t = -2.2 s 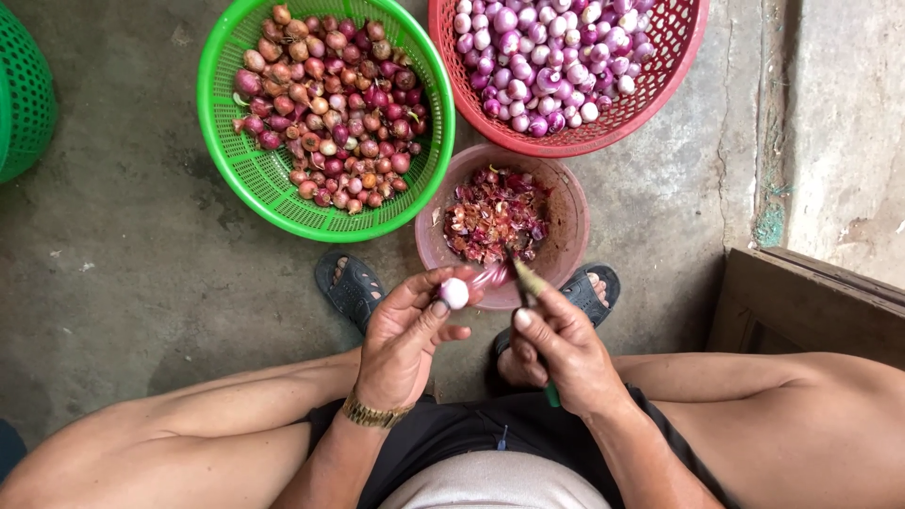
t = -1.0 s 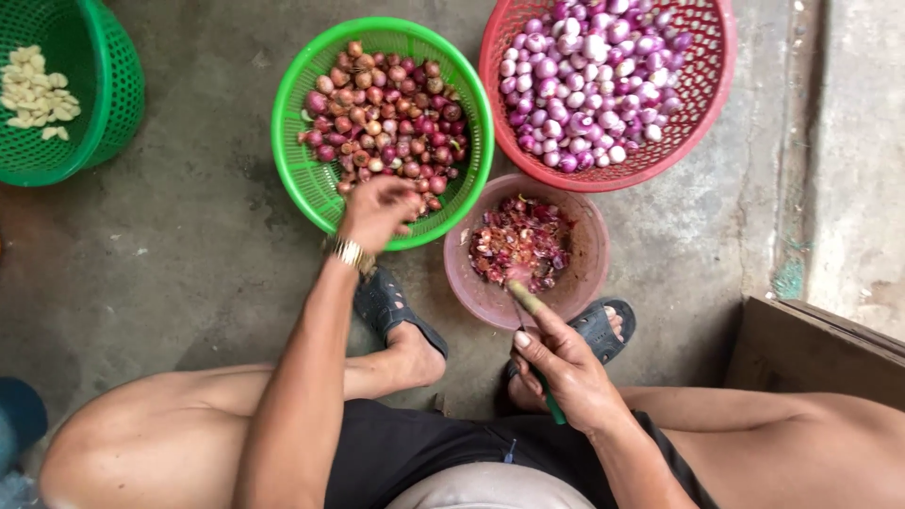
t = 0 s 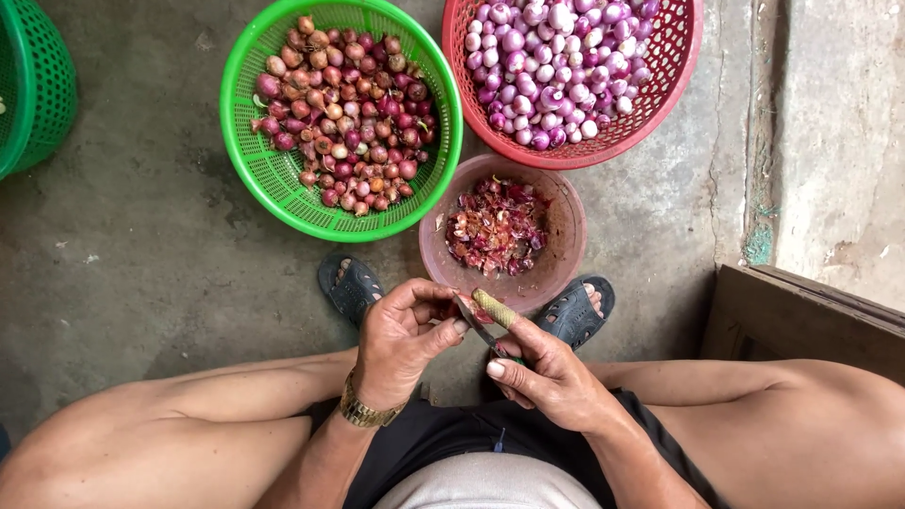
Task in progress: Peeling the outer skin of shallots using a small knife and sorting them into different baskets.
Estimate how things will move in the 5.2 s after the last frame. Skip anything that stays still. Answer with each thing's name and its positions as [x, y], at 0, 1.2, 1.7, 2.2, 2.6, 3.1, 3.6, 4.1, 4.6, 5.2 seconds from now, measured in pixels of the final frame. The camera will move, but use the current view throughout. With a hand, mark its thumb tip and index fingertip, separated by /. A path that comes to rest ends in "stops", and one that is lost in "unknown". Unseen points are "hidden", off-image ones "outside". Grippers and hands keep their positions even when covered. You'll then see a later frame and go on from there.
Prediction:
small green-handled knife: [488, 339] [489, 336] [499, 334] [513, 334] [513, 348] [513, 345] [512, 333] [513, 331] [519, 346] [512, 335]
left hand: [459, 333]/[449, 296] [461, 321]/[448, 288] [484, 333]/[471, 310] [448, 307]/[459, 281] [465, 326]/[464, 294] [467, 332]/[466, 296] [468, 328]/[468, 298] [466, 323]/[469, 296] stops
right hand: [492, 370]/[479, 299] [490, 364]/[476, 305] [494, 350]/[483, 309] [509, 341]/[487, 285] [515, 351]/[480, 302] [518, 347]/[482, 303] [512, 343]/[488, 296] [512, 339]/[490, 291] [521, 347]/[488, 290] [513, 343]/[487, 297]

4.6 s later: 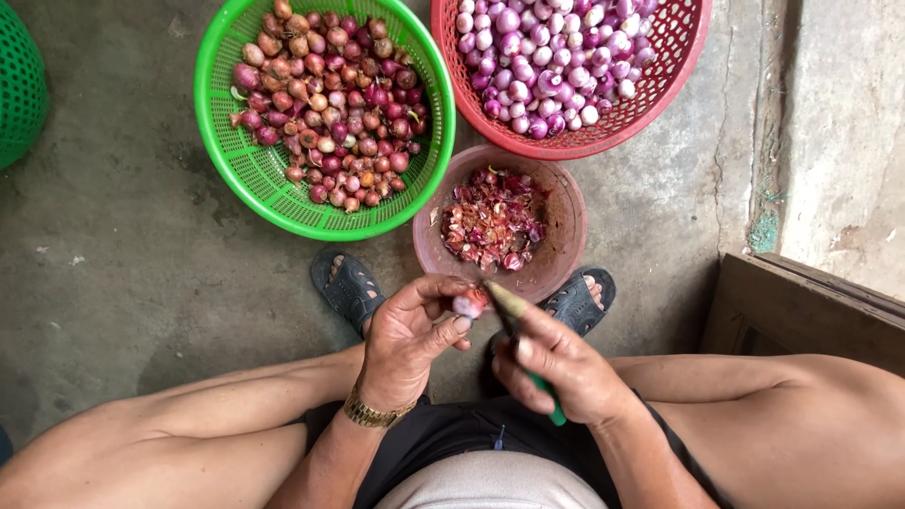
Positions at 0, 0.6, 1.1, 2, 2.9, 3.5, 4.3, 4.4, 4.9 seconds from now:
small green-handled knife: [518, 345] [510, 333] [511, 336] [510, 349] [526, 313] [519, 315] [498, 333] [488, 339] [488, 327]
small pinkish shallot: [468, 304] [468, 309] [469, 304] [467, 308] [500, 179] hidden hidden hidden hidden
left hand: [466, 329]/[463, 289] [463, 328]/[462, 289] [466, 325]/[463, 282] [467, 326]/[458, 292] [441, 200]/[438, 151] [341, 189]/[330, 176] [455, 328]/[452, 287] [454, 326]/[449, 286] [472, 331]/[457, 309]
right hand: [520, 346]/[484, 288] [511, 341]/[484, 295] [509, 346]/[483, 292] [507, 363]/[477, 297] [521, 308]/[513, 258] [512, 316]/[511, 250] [501, 364]/[480, 294] [494, 369]/[476, 298] [494, 358]/[475, 301]

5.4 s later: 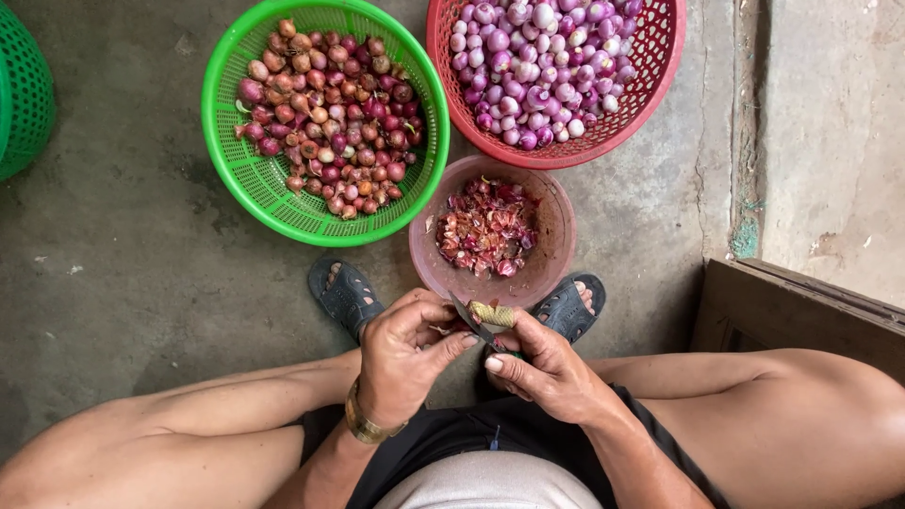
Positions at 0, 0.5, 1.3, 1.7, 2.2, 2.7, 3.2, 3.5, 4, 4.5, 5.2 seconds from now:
small green-handled knife: [486, 336] [498, 338] [509, 338] [493, 340] [507, 335] [502, 344] [497, 339] [506, 334] [506, 334] [503, 336] [507, 343]
dark purple shallot: [455, 324] [464, 320] [454, 300] [456, 308] stops
left hand: [473, 341]/[459, 327] [463, 339]/[464, 308] [452, 317]/[448, 286] [470, 334]/[456, 303] [456, 318]/[454, 287] [460, 322]/[448, 293] [467, 328]/[451, 296] [466, 314]/[451, 296] [464, 328]/[454, 298] [464, 329]/[457, 297] [460, 326]/[459, 290]
right hand: [491, 365]/[473, 317] [498, 350]/[478, 316] [501, 347]/[485, 285] [492, 360]/[473, 304] [502, 341]/[482, 283] [496, 357]/[483, 275] [493, 354]/[476, 295] [504, 343]/[495, 272] [500, 342]/[482, 291] [498, 347]/[479, 297] [504, 354]/[482, 295]

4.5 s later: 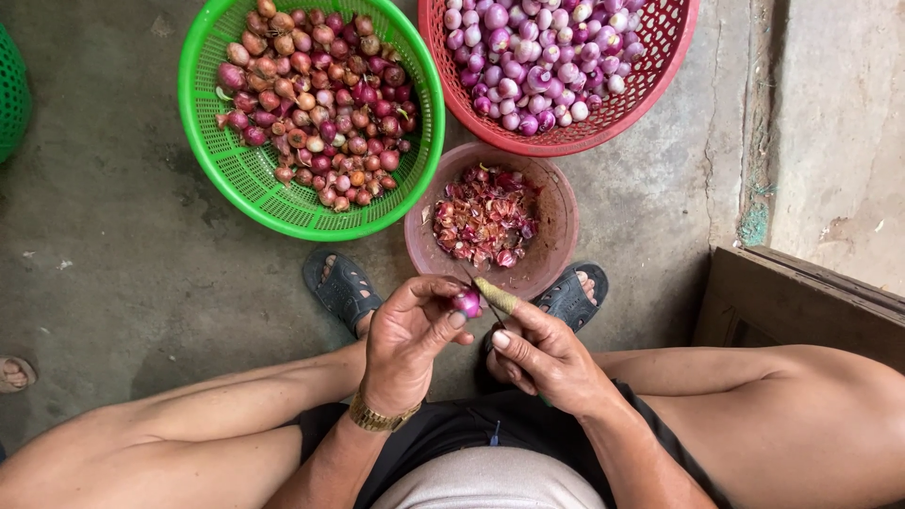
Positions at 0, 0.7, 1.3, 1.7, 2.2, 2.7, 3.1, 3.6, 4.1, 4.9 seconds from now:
small green-handled knife: [503, 328] [507, 335] [509, 326] [504, 336] [500, 329] [504, 335] [507, 329] [529, 309] [531, 306] [559, 322]
left hand: [462, 322]/[456, 288] [458, 318]/[457, 281] [454, 311]/[457, 281] [459, 316]/[455, 274] [463, 321]/[447, 287] [459, 322]/[458, 287] [462, 308]/[462, 279] [453, 298]/[466, 269] [364, 110]/[358, 85] [349, 149]/[344, 140]
right hand: [498, 339]/[478, 288] [504, 347]/[481, 286] [506, 333]/[485, 289] [495, 350]/[483, 277] [495, 349]/[474, 300] [497, 351]/[475, 295] [505, 341]/[486, 291] [523, 310]/[518, 252] [520, 304]/[519, 249] [548, 327]/[543, 256]

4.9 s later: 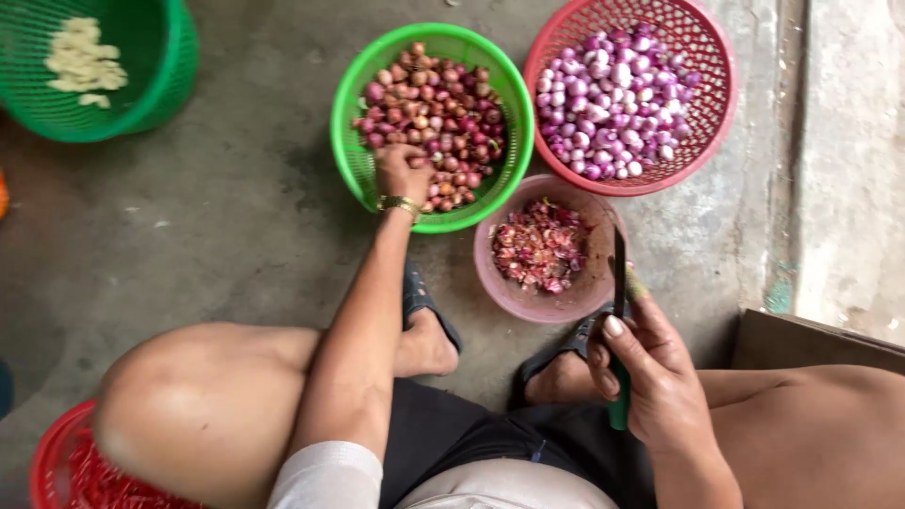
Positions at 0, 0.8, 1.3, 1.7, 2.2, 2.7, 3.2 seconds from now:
small green-handled knife: [619, 325] [557, 392] [539, 355] [534, 336] [539, 331] [545, 330] [556, 335]
reddish-brown shallot: hidden [521, 341] [511, 319] [511, 310] [515, 316] [514, 310] [510, 295]
left hand: [423, 166]/[422, 158] [515, 364]/[516, 322] [514, 350]/[507, 317] [520, 334]/[508, 314] [522, 334]/[516, 311] [516, 321]/[519, 298] [508, 312]/[503, 281]
right hand: [610, 327]/[610, 267] [566, 416]/[544, 334] [545, 386]/[527, 324] [538, 365]/[521, 312] [537, 354]/[524, 312] [543, 345]/[528, 313] [558, 333]/[534, 284]

